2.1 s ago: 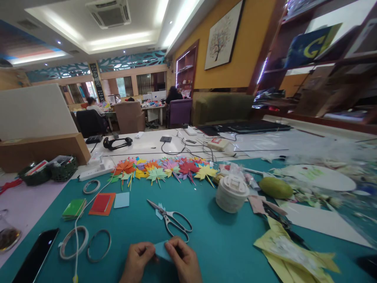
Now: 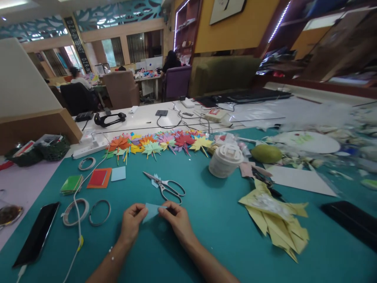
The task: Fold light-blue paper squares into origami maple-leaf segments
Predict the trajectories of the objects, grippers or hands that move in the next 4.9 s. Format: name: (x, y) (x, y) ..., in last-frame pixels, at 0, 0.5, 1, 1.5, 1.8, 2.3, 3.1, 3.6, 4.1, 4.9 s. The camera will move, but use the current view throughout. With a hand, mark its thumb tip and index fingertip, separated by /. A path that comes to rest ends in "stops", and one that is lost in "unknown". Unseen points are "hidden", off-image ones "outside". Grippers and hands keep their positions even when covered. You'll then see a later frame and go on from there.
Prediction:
light-blue origami paper: (152, 211) (150, 211) (149, 210) (153, 221) (154, 222) (153, 221) (156, 211) (156, 211) (154, 220) (153, 211)
left hand: (148, 208)/(146, 212) (148, 207)/(145, 210) (146, 206)/(143, 209) (153, 215)/(150, 219) (153, 216)/(150, 220) (153, 214)/(150, 216) (153, 212)/(152, 219) (149, 208)/(151, 221) (151, 213)/(148, 221) (151, 212)/(150, 221)
right hand: (158, 206)/(161, 213) (160, 204)/(162, 214) (162, 201)/(163, 211) (153, 212)/(156, 217) (153, 212)/(158, 221) (153, 212)/(157, 219) (157, 206)/(161, 214) (158, 205)/(161, 213) (153, 212)/(157, 220) (153, 213)/(159, 220)

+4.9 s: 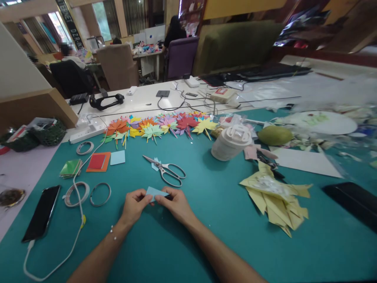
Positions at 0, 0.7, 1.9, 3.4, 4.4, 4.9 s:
light-blue origami paper: (155, 193) (150, 191) (155, 196) (150, 190) (160, 186) (153, 191)
left hand: (153, 194)/(152, 202) (149, 191)/(147, 199) (156, 200)/(152, 207) (153, 198)/(153, 201) (139, 185)/(137, 189) (151, 194)/(149, 198)
right hand: (154, 195)/(161, 201) (160, 188)/(165, 196) (158, 202)/(165, 206) (153, 196)/(161, 205) (164, 191)/(171, 199) (157, 196)/(165, 202)

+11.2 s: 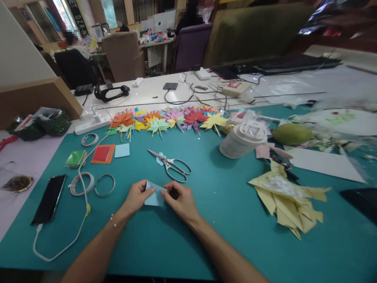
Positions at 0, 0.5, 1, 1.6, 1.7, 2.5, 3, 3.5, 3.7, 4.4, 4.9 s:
light-blue origami paper: (154, 195) (153, 196) (152, 195) (154, 195) (154, 196) (157, 201) (155, 203) (157, 205) (158, 204) (155, 204) (154, 205)
left hand: (157, 189)/(154, 189) (153, 185)/(152, 190) (152, 183)/(152, 186) (156, 187)/(153, 188) (157, 188)/(154, 188) (157, 189)/(153, 190) (159, 192)/(153, 196) (156, 192)/(153, 192) (152, 189)/(152, 189) (149, 187)/(149, 189) (155, 189)/(150, 192)
right hand: (163, 189)/(163, 191) (162, 191)/(157, 188) (162, 195)/(152, 192) (164, 193)/(155, 187) (160, 192)/(156, 190) (157, 194)/(162, 202) (156, 198)/(162, 205) (157, 196)/(164, 205) (158, 195)/(164, 205) (156, 197)/(163, 206) (156, 198)/(164, 207)

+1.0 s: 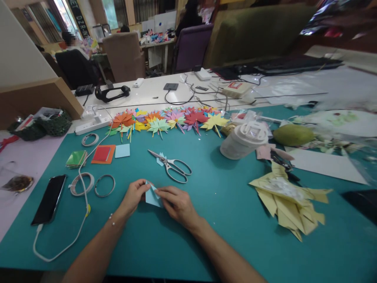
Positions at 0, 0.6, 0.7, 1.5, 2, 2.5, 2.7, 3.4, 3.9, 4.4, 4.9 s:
light-blue origami paper: (153, 196) (155, 196) (155, 197) (157, 202) (155, 204) (157, 205) (158, 205) (155, 205) (154, 205) stops
left hand: (153, 184)/(152, 186) (156, 187)/(153, 188) (157, 188)/(154, 189) (157, 189)/(153, 191) (159, 193)/(153, 196) (157, 193)/(153, 193) (152, 190)/(152, 190) (149, 187)/(149, 190) (155, 190)/(150, 193) stops
right hand: (162, 195)/(153, 192) (164, 194)/(155, 187) (160, 193)/(156, 190) (158, 195)/(162, 203) (156, 198)/(162, 205) (157, 196)/(164, 206) (159, 196)/(165, 206) (156, 198)/(163, 207) (156, 198)/(164, 208) (155, 201)/(162, 210) (155, 203)/(162, 211)

